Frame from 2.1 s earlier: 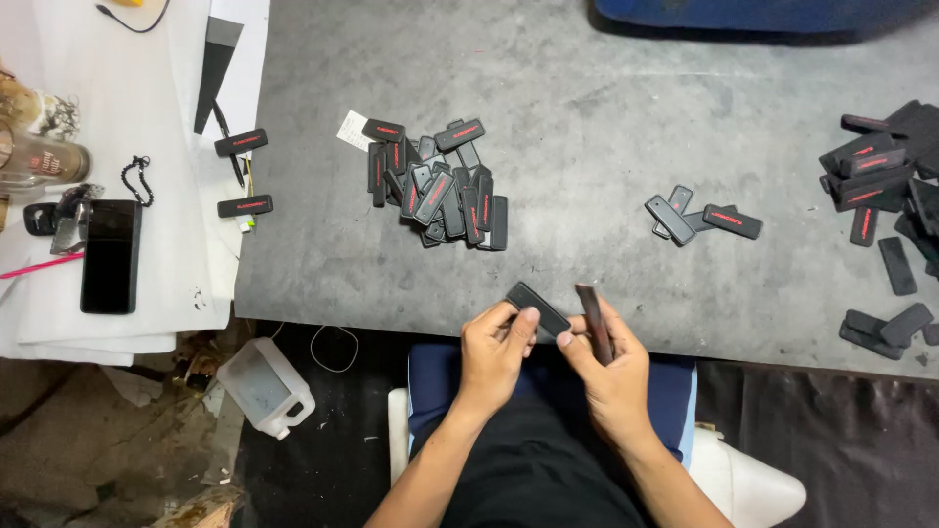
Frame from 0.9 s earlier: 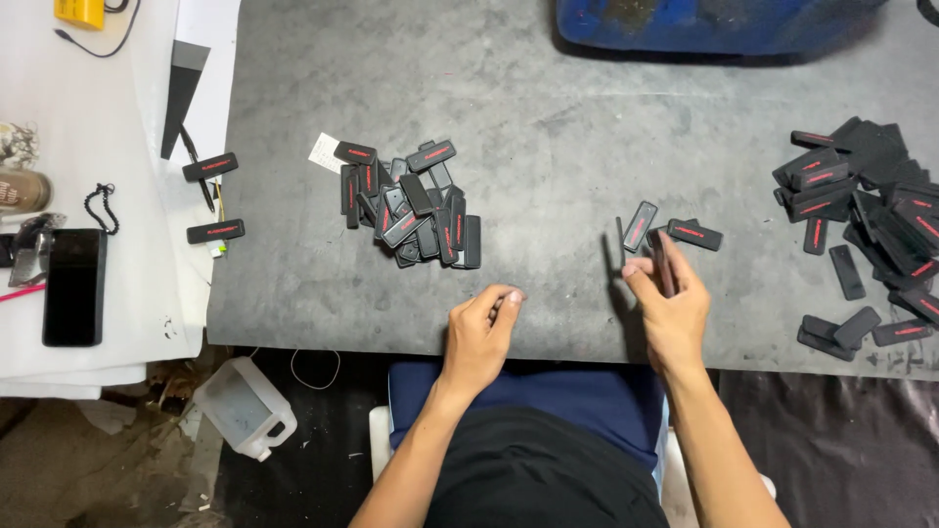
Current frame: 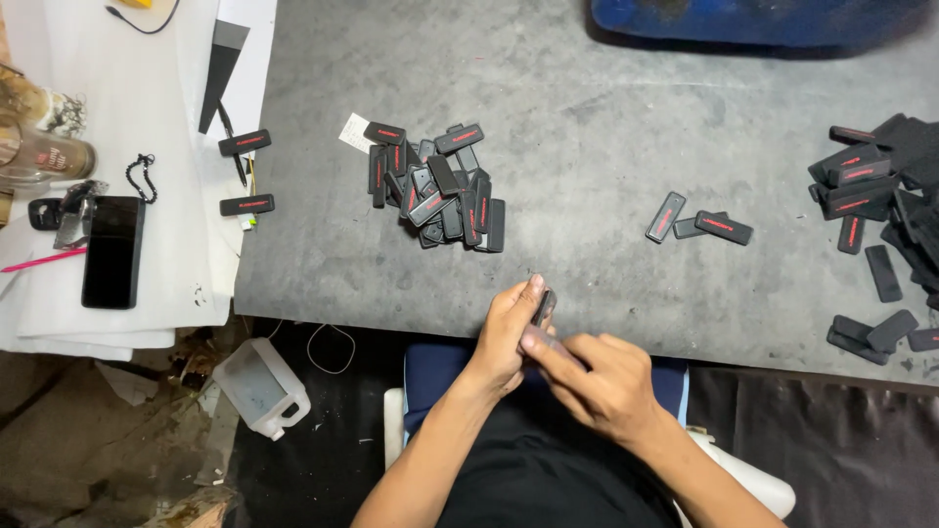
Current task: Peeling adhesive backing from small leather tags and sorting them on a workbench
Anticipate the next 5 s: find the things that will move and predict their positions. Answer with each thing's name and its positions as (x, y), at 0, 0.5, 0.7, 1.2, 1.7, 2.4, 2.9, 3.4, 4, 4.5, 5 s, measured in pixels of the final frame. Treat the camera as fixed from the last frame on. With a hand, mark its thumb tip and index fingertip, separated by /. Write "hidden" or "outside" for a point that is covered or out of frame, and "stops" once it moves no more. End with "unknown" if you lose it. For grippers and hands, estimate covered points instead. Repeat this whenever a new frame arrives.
black tag with red lettering: (540, 315) (534, 343) (534, 329) (522, 344) (528, 345) (537, 332) (530, 343) (526, 349) (523, 348) (545, 351) (529, 318)
folded brown sandpaper strip: (558, 349) (571, 316) (543, 364) (553, 334) (567, 319) (539, 370) (558, 335) (564, 325) (566, 315) (594, 331) (596, 338)
left hand: (540, 277)/(537, 314) (544, 282)/(544, 321) (542, 288)/(530, 327) (536, 285)/(539, 321) (542, 286)/(539, 323) (545, 287)/(538, 326) (544, 287)/(540, 320) (542, 290)/(541, 326) (536, 291)/(542, 322) (557, 317)/(553, 327) (546, 316)/(553, 314)
right hand: (549, 365)/(530, 342) (570, 335)/(553, 303) (546, 385)/(519, 359) (552, 354)/(536, 323) (564, 347)/(547, 313) (547, 393)/(516, 370) (557, 359)/(538, 328) (563, 343)/(544, 318) (569, 330)/(550, 308) (554, 345)/(582, 282) (587, 349)/(586, 312)

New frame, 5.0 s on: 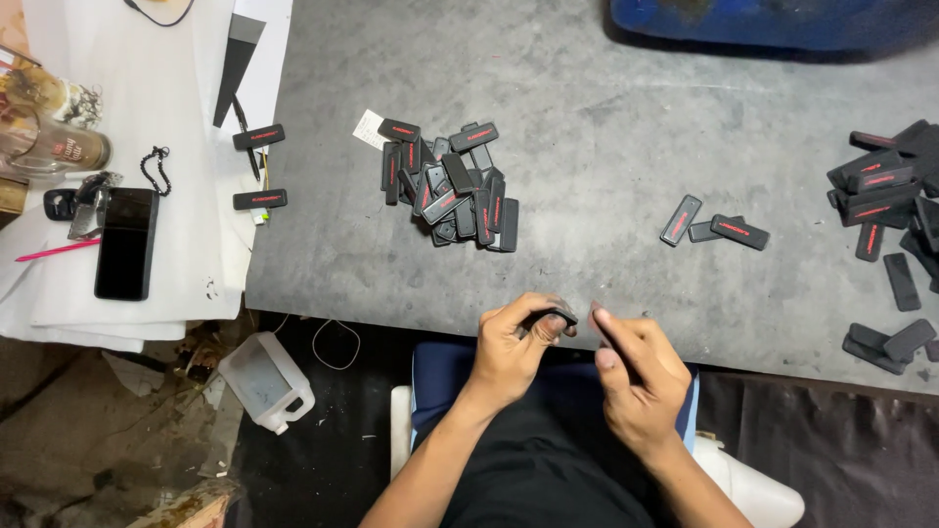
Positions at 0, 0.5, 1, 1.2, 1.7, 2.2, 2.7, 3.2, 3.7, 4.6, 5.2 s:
black tag with red lettering: (547, 318) (542, 325) (544, 334) (545, 337) (544, 326) (539, 323) (542, 330) (544, 334) (544, 352) (544, 349) (563, 333)
folded brown sandpaper strip: (613, 340) (601, 337) (592, 330) (595, 333) (593, 334) (591, 336) (585, 332) (584, 330) (584, 336) (582, 315) (607, 320)
left hand: (563, 317)/(568, 315) (555, 324)/(558, 323) (570, 329)/(563, 338) (572, 333)/(568, 340) (558, 323)/(560, 327) (550, 317)/(553, 321) (559, 328)/(561, 329) (564, 329)/(565, 340) (544, 312)/(556, 336) (549, 313)/(557, 337) (565, 321)/(566, 325)
right hand: (604, 351)/(603, 314) (595, 354)/(583, 333) (587, 354)/(576, 331) (588, 356)/(579, 330) (587, 356)/(576, 333) (585, 354)/(572, 333) (580, 355)/(570, 333) (580, 351)/(569, 328) (578, 358)/(565, 334) (582, 340)/(574, 315) (575, 329)/(593, 276)

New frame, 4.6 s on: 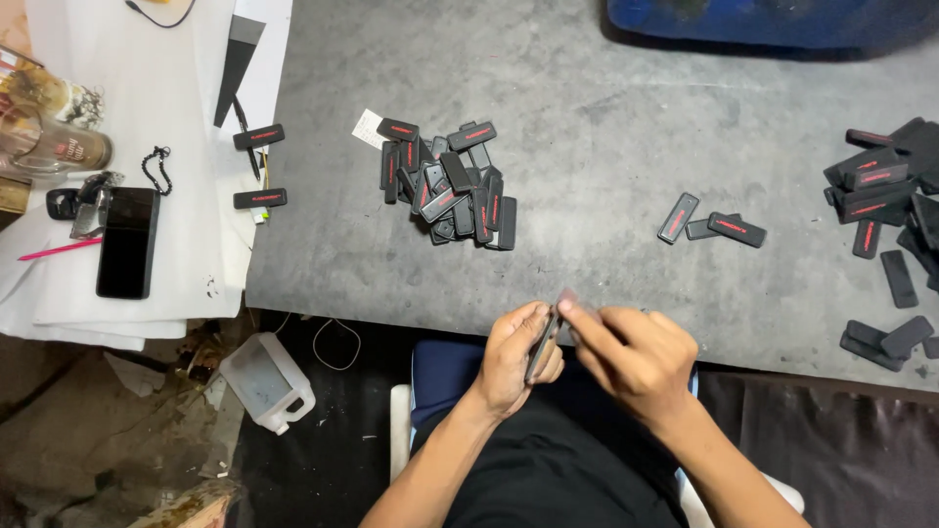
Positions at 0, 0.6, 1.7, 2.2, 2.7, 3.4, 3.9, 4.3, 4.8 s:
black tag with red lettering: (541, 346) (559, 329) (535, 322) (535, 339) (536, 332) (532, 342) (533, 325) (530, 342) (536, 327)
folded brown sandpaper strip: (578, 311) (604, 316) (545, 355) (571, 308) (550, 351) (571, 307) (542, 355) (568, 313) (539, 359)
left hand: (546, 310)/(554, 334) (562, 318)/(563, 322) (533, 294)/(535, 328) (542, 300)/(550, 327) (544, 301)/(545, 327) stops
right hand: (578, 336)/(570, 311) (572, 326)/(589, 272) (544, 378)/(524, 350) (567, 322)/(557, 296) (551, 373)/(534, 342) (568, 320)/(558, 296) (544, 385)/(525, 352) (565, 333)/(556, 312) (544, 387)/(522, 350)

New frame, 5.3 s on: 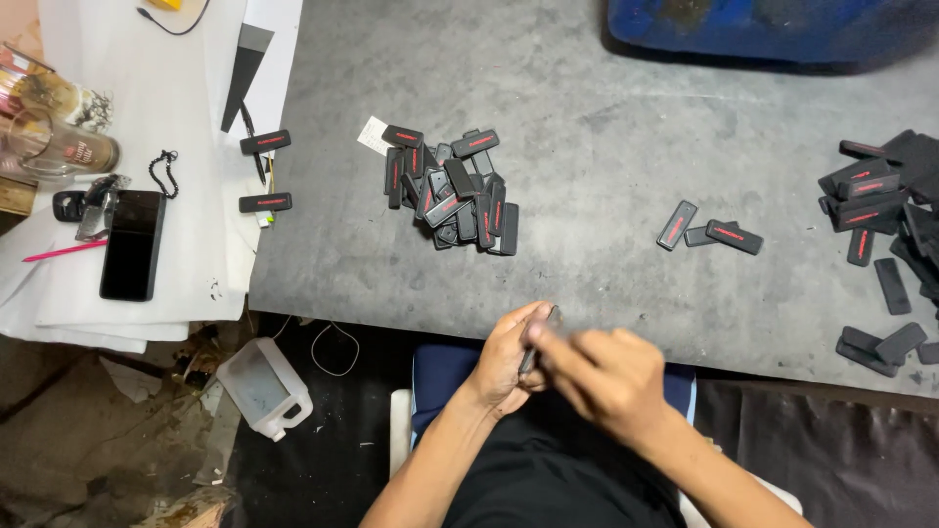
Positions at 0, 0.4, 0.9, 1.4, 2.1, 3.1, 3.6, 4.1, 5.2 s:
folded brown sandpaper strip: (555, 342) (539, 362) (572, 314) (556, 343) (577, 318) (596, 339) (581, 340) stops
left hand: (548, 305)/(542, 332) (544, 307)/(547, 333) (547, 303)/(547, 330) (545, 302)/(545, 328) (543, 308)/(549, 331) (552, 335)/(556, 328) (571, 342)/(574, 341) (554, 332)/(557, 330) (548, 322)/(551, 327)
right hand: (551, 364)/(538, 329) (542, 387)/(525, 365) (567, 334)/(558, 305) (559, 368)/(540, 335) (575, 339)/(565, 314) (609, 361)/(596, 331) (591, 355)/(580, 327) stops

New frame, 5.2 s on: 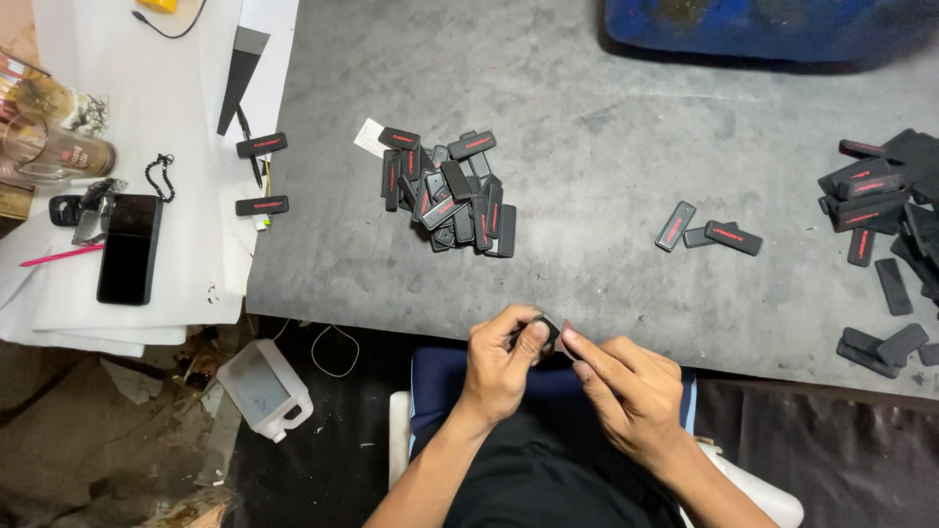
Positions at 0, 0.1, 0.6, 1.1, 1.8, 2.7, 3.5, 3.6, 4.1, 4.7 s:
black tag with red lettering: (541, 333) (547, 341) (543, 340) (543, 358) (546, 336) (534, 350) (538, 340) (541, 334) (541, 343) (541, 346)
folded brown sandpaper strip: (575, 345) (576, 339) (564, 339) (563, 320) (593, 322) (574, 329) (574, 317) stops
left hand: (544, 326)/(547, 330) (556, 333)/(560, 337) (543, 321)/(550, 334) (543, 326)/(547, 347) (548, 335)/(546, 328) stops
right hand: (582, 361)/(571, 333) (586, 356)/(575, 328) (567, 362)/(562, 334) (571, 343)/(565, 316) (607, 344)/(594, 313) (584, 350)/(580, 327) (583, 334)/(578, 311) (587, 328)/(584, 305) (581, 327)/(578, 300) (578, 339)/(575, 312)

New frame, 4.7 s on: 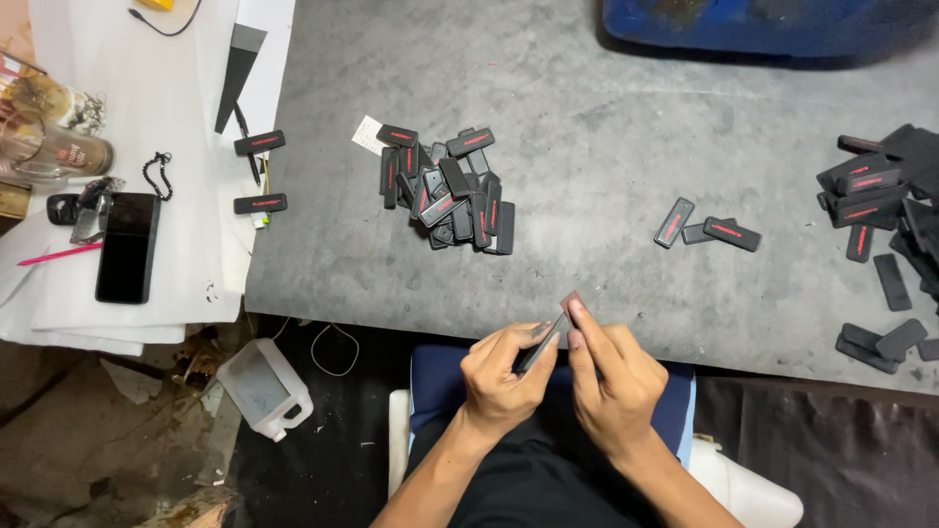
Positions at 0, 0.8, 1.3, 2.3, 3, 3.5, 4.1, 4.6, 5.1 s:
black tag with red lettering: (540, 343) (532, 337) (530, 328) (547, 310) (464, 205) stops
black tag with red lettering: (673, 221) (673, 221) (673, 221) (673, 221) (673, 221) (659, 220) (619, 245) (552, 287) (556, 323)
folded brown sandpaper strip: (574, 309) (615, 285) (578, 296) (584, 314) (676, 279) (685, 239) (644, 263) (622, 311) (590, 308)
left hand: (552, 336)/(543, 337) (554, 333)/(547, 347) (546, 330)/(544, 341) (536, 307)/(550, 299) (449, 188)/(435, 174) (548, 265)/(557, 262) (571, 269)/(584, 268) (540, 250)/(558, 279) (556, 280)/(572, 301)
right hand: (577, 336)/(573, 308) (621, 294)/(609, 267) (575, 319)/(562, 281) (559, 335)/(564, 281) (654, 281)/(652, 273) (658, 242)/(666, 243) (621, 262)/(630, 250) (631, 310)/(597, 278) (575, 328)/(567, 303)

